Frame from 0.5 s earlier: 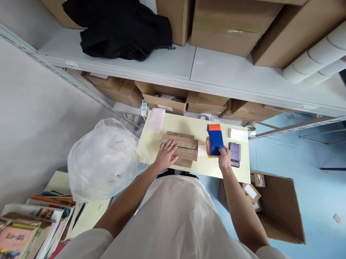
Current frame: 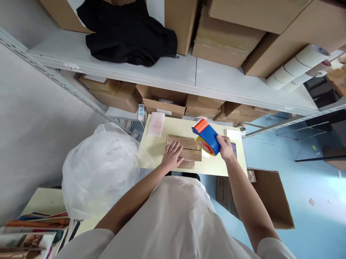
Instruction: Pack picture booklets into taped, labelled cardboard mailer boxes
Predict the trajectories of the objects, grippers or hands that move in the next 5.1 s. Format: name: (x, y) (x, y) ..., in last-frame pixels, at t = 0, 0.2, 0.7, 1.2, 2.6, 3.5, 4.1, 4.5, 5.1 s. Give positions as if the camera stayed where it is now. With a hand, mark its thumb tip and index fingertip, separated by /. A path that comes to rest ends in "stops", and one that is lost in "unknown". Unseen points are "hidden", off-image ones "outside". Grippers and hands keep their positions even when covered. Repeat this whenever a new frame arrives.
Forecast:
small cardboard mailer box with white label: (185, 150) (183, 155) (180, 154) (180, 154) (180, 154) (183, 149) (181, 146) (181, 143) (179, 143)
blue and orange tape dispenser: (207, 137) (191, 144) (195, 147) (196, 147) (195, 148) (197, 147) (208, 150) (209, 153) (214, 154)
left hand: (183, 158)/(183, 147) (182, 158)/(182, 148) (181, 141)/(180, 143) (168, 143)/(168, 145) unknown
right hand: (216, 136)/(219, 145) (198, 140)/(202, 148) (199, 145)/(203, 151) (197, 145)/(204, 150) (195, 145)/(204, 147) (197, 146)/(204, 149) (209, 148)/(215, 152) (211, 151)/(217, 155) (200, 152)/(204, 154)

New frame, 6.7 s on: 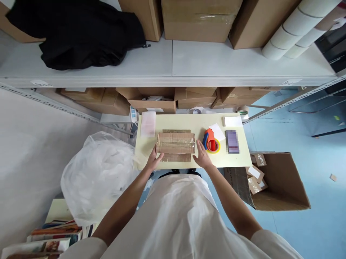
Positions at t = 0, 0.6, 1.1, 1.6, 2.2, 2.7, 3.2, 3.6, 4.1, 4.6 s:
small cardboard mailer box with white label: (176, 145) (177, 146) (178, 147) (178, 143) (179, 140) (180, 143) (180, 140) stops
pink booklet in translucent wrap: (148, 124) (148, 124) (148, 124) (148, 124) (148, 124) (148, 124) (148, 124) (148, 124) (149, 123) (137, 115)
right hand: (196, 154)/(198, 140) (193, 138)/(193, 137) (192, 164)/(195, 148) (190, 150)/(195, 138) (198, 144)/(199, 131) (195, 150)/(197, 148) (191, 151)/(199, 137) stops

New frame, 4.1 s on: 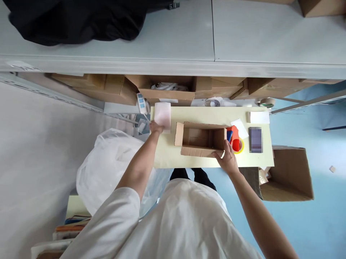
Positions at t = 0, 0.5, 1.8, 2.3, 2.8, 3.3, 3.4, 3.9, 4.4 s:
small cardboard mailer box with white label: (202, 140) (201, 137) (206, 142) (202, 145) (200, 145) (205, 146) (206, 144) (204, 139) (203, 138)
pink booklet in translucent wrap: (162, 117) (158, 112) (204, 147) (204, 147) hidden hidden hidden hidden hidden
left hand: (165, 127)/(156, 121) (141, 125)/(142, 117) (191, 162)/(185, 137) (182, 152)/(183, 143) (179, 147)/(171, 138) (185, 149)/(179, 142) (186, 149)/(181, 142) (205, 152)/(199, 134) (203, 150)/(196, 134)

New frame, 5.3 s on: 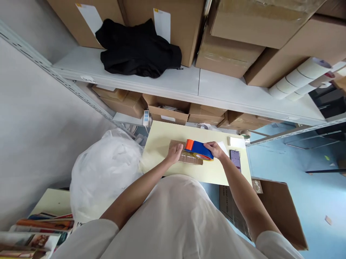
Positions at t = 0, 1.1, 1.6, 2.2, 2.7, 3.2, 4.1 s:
small cardboard mailer box with white label: (186, 153) (186, 153) (186, 153) (185, 153) (186, 152) (178, 148) (178, 148)
blue and orange tape dispenser: (199, 150) (199, 148) (204, 151) (204, 151) (219, 155) (208, 151) (206, 154)
left hand: (184, 146)/(185, 145) (184, 142)/(184, 146) (166, 143)/(167, 148) (178, 157)/(174, 139) (179, 161)/(182, 141) (183, 162)/(183, 141) (195, 163)/(195, 155)
right hand: (203, 145)/(208, 151) (205, 146)/(212, 152) (206, 148)/(215, 154) (206, 147)/(215, 153) (218, 152)/(226, 158) (208, 148)/(215, 153) (203, 150)/(208, 153)

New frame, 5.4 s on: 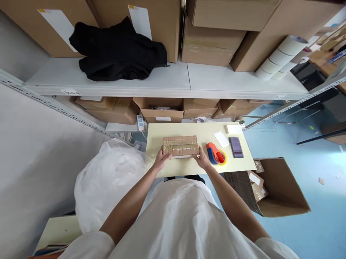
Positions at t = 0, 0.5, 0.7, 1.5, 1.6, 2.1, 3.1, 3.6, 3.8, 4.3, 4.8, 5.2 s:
small cardboard mailer box with white label: (181, 146) (182, 151) (181, 148) (187, 143) (187, 143) (192, 140) (190, 147) (184, 150) (187, 148) (182, 150) (188, 138) (192, 140)
blue and orange tape dispenser: (216, 154) (216, 154) (216, 154) (217, 152) (217, 152) (222, 149) (208, 177) (202, 176) (200, 178) (204, 165) (205, 140) (204, 147)
left hand: (171, 154)/(168, 145) (168, 148)/(167, 146) (169, 147)/(167, 144) (197, 144)/(194, 134) (196, 144)/(192, 134) (216, 139)/(212, 137) (194, 146)/(191, 145) (191, 149)/(188, 144) (192, 149)/(189, 143) (183, 147)/(181, 142) (185, 129)/(181, 126) (193, 144)/(192, 134)
right hand: (193, 155)/(196, 145) (196, 147)/(196, 144) (195, 148)/(196, 143) (209, 160)/(213, 158) (210, 160)/(212, 159) (226, 156)/(225, 157) (207, 174)/(204, 180) (200, 172)/(196, 177) (198, 174)/(195, 180) (204, 162)/(199, 164) (204, 136)/(201, 140) (202, 142)/(200, 146)

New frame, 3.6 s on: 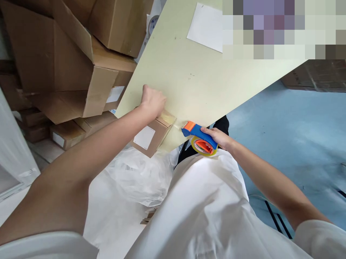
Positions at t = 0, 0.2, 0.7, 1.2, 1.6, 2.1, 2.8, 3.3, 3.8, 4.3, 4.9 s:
small cardboard mailer box with white label: (151, 132) (149, 131) (149, 134) (131, 122) (127, 134) (129, 139) (137, 141) (118, 130) (115, 131) (120, 124) (121, 122)
blue and orange tape dispenser: (201, 139) (201, 141) (194, 127) (168, 85) (178, 98) (191, 120) (208, 149) (161, 97) (189, 125) (186, 121) (181, 115)
left hand: (170, 109)/(163, 103) (166, 112)/(161, 102) (154, 121)/(152, 110) (128, 95)/(124, 91) (157, 111)/(145, 93) (157, 109)/(144, 93) (155, 108)/(141, 93) (143, 117)/(122, 107) (147, 117)/(126, 103) (146, 119)/(126, 108) (153, 113)/(127, 97)
right hand: (200, 129)/(199, 137) (200, 132)/(200, 139) (197, 114)/(191, 122) (167, 69)/(169, 83) (174, 84)/(176, 94) unknown

